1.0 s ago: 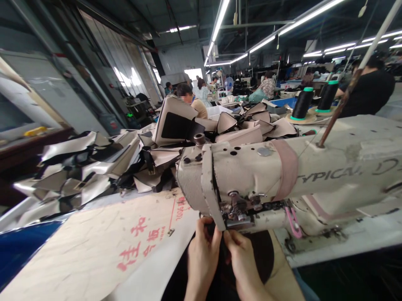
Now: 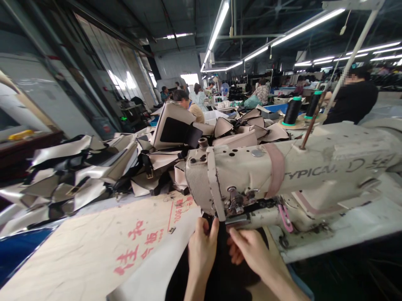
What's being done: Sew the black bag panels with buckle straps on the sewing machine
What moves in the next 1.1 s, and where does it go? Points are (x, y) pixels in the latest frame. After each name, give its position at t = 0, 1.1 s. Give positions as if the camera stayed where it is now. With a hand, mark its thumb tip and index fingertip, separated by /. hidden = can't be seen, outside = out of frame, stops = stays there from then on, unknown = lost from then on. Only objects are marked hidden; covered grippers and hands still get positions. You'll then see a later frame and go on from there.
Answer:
right hand: (236, 231)/(233, 246) (359, 221)/(357, 201)

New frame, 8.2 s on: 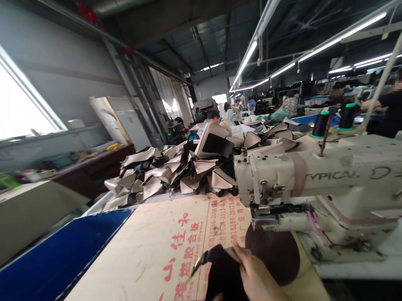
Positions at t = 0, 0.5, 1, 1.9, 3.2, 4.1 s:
black and beige bag panel with buckle strap: (223, 274) (247, 269) (259, 271) (266, 250) stops
right hand: (244, 268)/(231, 243) (255, 258)/(243, 243) (271, 252)/(255, 235) (274, 235)/(261, 223) (266, 233)/(274, 246) (264, 234)/(267, 240)

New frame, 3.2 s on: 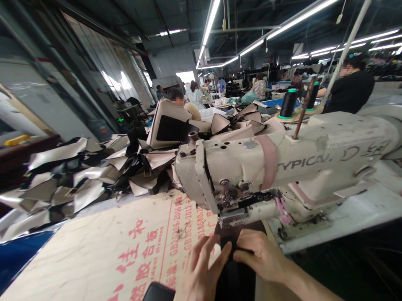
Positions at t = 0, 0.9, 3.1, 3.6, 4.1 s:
black and beige bag panel with buckle strap: (232, 276) (233, 280) (190, 248) (187, 250) (180, 252)
left hand: (212, 266)/(230, 247) (225, 257)/(233, 261) unknown
right hand: (232, 253)/(243, 264) (231, 252)/(235, 258) (222, 222)/(217, 239) (219, 222)/(211, 230) (219, 223)/(212, 228)

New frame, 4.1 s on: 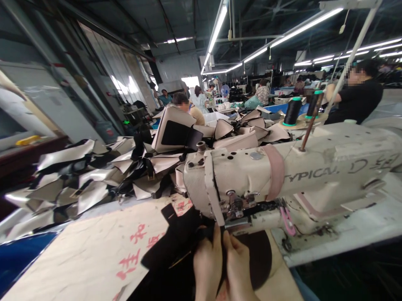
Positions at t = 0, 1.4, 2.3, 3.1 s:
black and beige bag panel with buckle strap: (183, 261) (175, 259) stops
left hand: (220, 230)/(222, 229) (212, 223)/(214, 232) stops
right hand: (224, 232)/(216, 236) (224, 229)/(218, 239) (343, 237)/(344, 218) (353, 227)/(351, 209)

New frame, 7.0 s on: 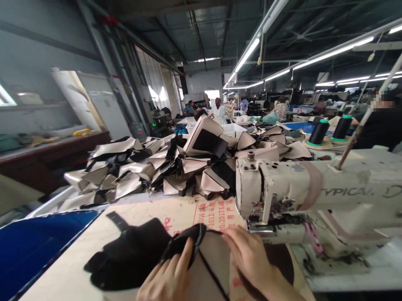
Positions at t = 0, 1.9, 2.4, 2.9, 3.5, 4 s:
black and beige bag panel with buckle strap: (176, 261) outside (270, 294) (273, 299) outside outside
right hand: (226, 240)/(222, 232) outside/(204, 295) (280, 269)/(266, 254) outside/(276, 300) (285, 295)/outside (285, 281)/(273, 279)

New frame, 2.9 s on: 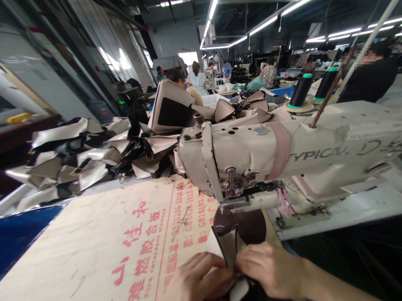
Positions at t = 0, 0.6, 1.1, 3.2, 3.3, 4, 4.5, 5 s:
black and beige bag panel with buckle strap: (234, 276) (235, 282) (235, 285) (184, 251) (173, 252) (182, 241) (177, 241) (178, 248)
left hand: outside/(232, 278) (228, 249)/(229, 251) (230, 243)/(229, 245) (207, 197)/(207, 200) (215, 221)/(211, 222) (215, 203)/(210, 204) (213, 200)/(207, 209) (213, 201)/(208, 206)
right hand: (251, 274)/(237, 275) (246, 268)/(243, 273) (247, 256)/(236, 257) (217, 210)/(215, 218) (218, 212)/(217, 222) (219, 209)/(212, 213) stops

